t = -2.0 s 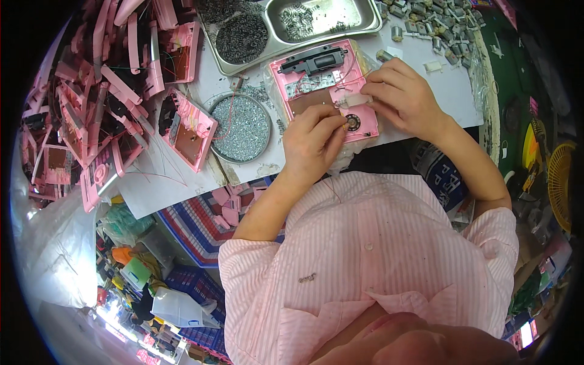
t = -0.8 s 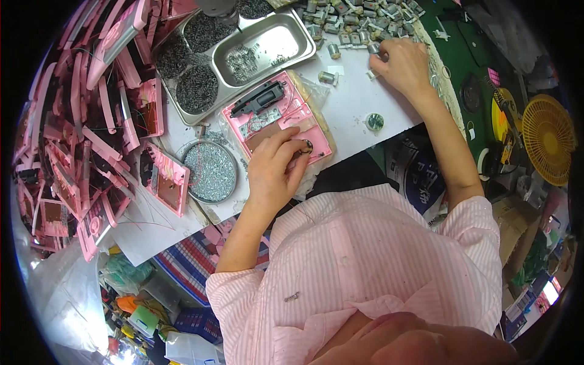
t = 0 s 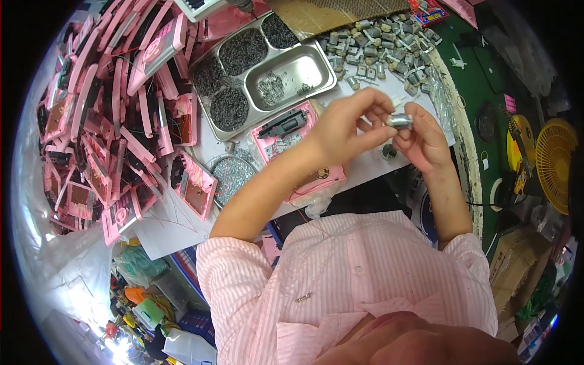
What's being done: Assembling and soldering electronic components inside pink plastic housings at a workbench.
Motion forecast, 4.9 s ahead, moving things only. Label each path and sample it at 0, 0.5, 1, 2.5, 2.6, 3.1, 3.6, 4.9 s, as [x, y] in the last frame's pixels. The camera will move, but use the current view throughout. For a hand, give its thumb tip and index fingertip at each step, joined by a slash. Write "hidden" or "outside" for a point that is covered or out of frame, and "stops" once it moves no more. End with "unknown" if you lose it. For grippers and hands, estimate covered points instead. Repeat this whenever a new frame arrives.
small silver motor: [398, 120] [425, 116] [426, 123] [351, 174] [349, 177] [347, 189] [350, 168] [315, 131]
left hand: [384, 125]/[386, 106] [353, 15]/[341, 12] [355, 9]/[348, 8] [346, 186]/[336, 165] [344, 186]/[333, 168] [339, 194]/[332, 187] [318, 164]/[308, 151] [290, 143]/[283, 142]
right hand: [412, 115]/[407, 117] [431, 128]/[427, 108] [426, 135]/[427, 109] [354, 187]/[348, 159] [353, 186]/[348, 160] [350, 195]/[346, 181] [362, 177]/[354, 166] [327, 129]/[319, 118]

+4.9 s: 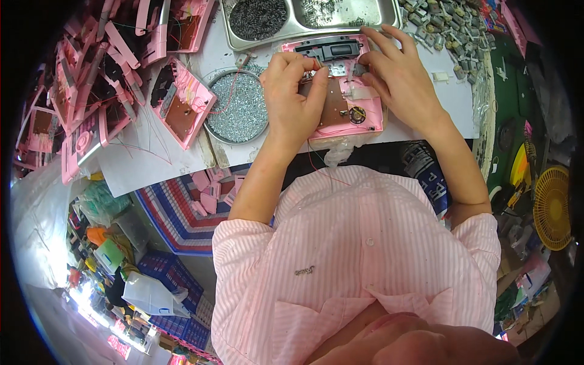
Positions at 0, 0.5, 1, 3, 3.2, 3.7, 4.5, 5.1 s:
black soldering iron: hidden hidden hidden [527, 162] [529, 169] [511, 146] [399, 77] [436, 122]
left hand: [326, 74]/[318, 69] [332, 60]/[325, 56] [335, 80]/[336, 69] [338, 83]/[340, 78] [353, 79]/[351, 72] [356, 79]/[355, 75] [353, 79]/[354, 78] [357, 78]/[356, 71]
right hand: [370, 73]/[365, 58] [358, 74]/[357, 59] [356, 79]/[350, 74] [517, 155]/[518, 154] [533, 177]/[531, 177] [507, 152]/[513, 134] [372, 85]/[382, 55] [421, 119]/[424, 103]

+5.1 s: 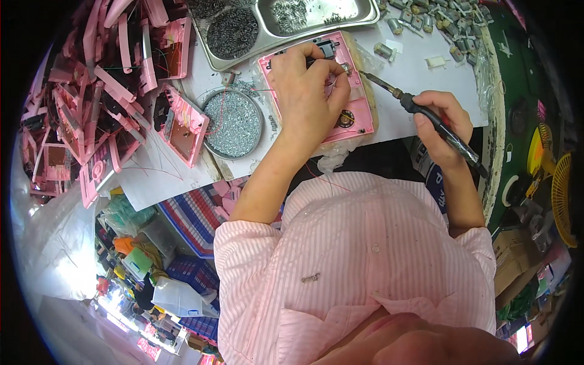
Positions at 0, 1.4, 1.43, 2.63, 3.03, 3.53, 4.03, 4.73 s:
black soldering iron: [429, 117] [417, 123] [417, 123] [425, 112] [417, 110] stops
right hand: [414, 114]/[415, 96] [400, 119]/[401, 105] [401, 119]/[401, 105] [410, 110]/[411, 93] [402, 109]/[402, 92] stops

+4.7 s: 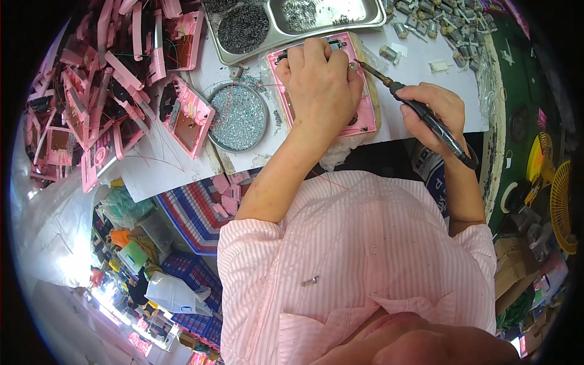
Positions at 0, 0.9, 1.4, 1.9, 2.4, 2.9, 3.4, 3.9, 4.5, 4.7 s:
black soldering iron: [419, 109] [441, 109] [443, 95] [366, 54] [358, 59] [408, 100] [393, 96] [394, 99] [394, 96] [392, 95]
left hand: [348, 73]/[342, 67] [355, 77]/[339, 67] [297, 83]/[296, 76] [326, 72]/[326, 70] [325, 72]/[324, 72] [316, 72]/[309, 70] [318, 73]/[310, 73] [318, 73]/[309, 73] [315, 69]/[308, 70] [316, 68]/[308, 69]
right hand: [405, 107]/[402, 92] [429, 108]/[428, 90] [431, 93]/[433, 74] [341, 66]/[332, 25] [338, 69]/[328, 33] [393, 101]/[393, 81] [376, 100]/[375, 80] [380, 103]/[377, 85] [380, 99]/[374, 83] [377, 97]/[371, 81]

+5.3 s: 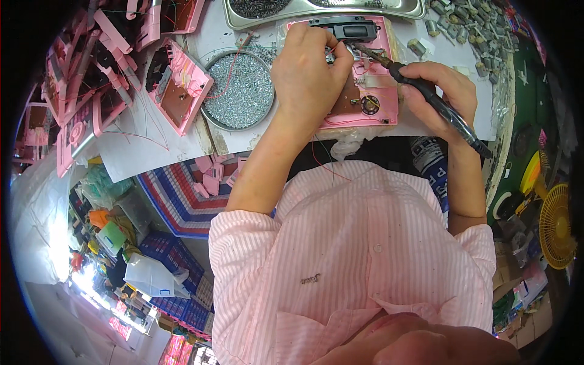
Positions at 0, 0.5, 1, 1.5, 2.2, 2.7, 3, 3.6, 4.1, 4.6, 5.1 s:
black soldering iron: [423, 89] [456, 108] [474, 116] [420, 82] [452, 141] [441, 142] [450, 142] [447, 142] [455, 142] [546, 209] [540, 174]
left hand: [338, 45]/[331, 45] [336, 47]/[329, 42] [375, 101]/[383, 91] [368, 90]/[364, 85] [369, 96]/[368, 90] [372, 95]/[369, 91] [370, 96]/[370, 90] [364, 102]/[376, 95] [358, 105]/[374, 97] [360, 97]/[366, 89] [362, 107]/[369, 91]
right hand: [404, 89]/[405, 71] [444, 111]/[451, 91] [464, 117]/[470, 98] [396, 84]/[399, 52] [437, 135]/[439, 123] [424, 136]/[424, 124] [435, 139]/[435, 125] [430, 140]/[432, 127] [440, 141]/[440, 128] [550, 209]/[551, 210] [536, 176]/[533, 170]

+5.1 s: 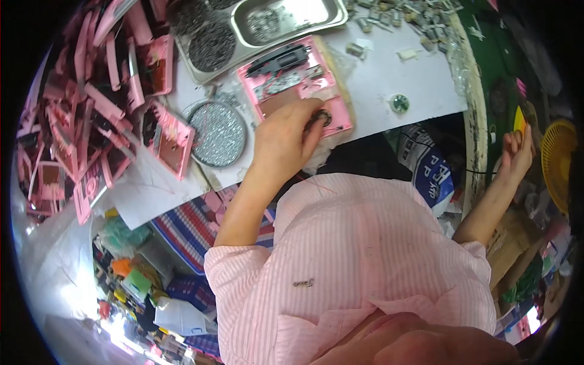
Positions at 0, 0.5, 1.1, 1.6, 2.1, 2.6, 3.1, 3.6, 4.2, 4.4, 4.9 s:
pink plastic back cover: hidden hidden hidden hidden hidden hidden hidden hidden [303, 85] [298, 87] [293, 95]
left hand: [319, 122]/[320, 106] [313, 116]/[318, 103] [295, 82]/[299, 70] [291, 87]/[307, 69] [292, 90]/[305, 72] [297, 113]/[309, 82] [294, 129]/[311, 92] [303, 121]/[321, 82] [286, 113]/[245, 74] [280, 118]/[246, 83] [276, 132]/[261, 110]
right hand: [524, 127]/[519, 122] [329, 128]/[330, 102] [334, 78]/[341, 69] [321, 69]/[329, 66] [329, 69]/[337, 66] outside unknown

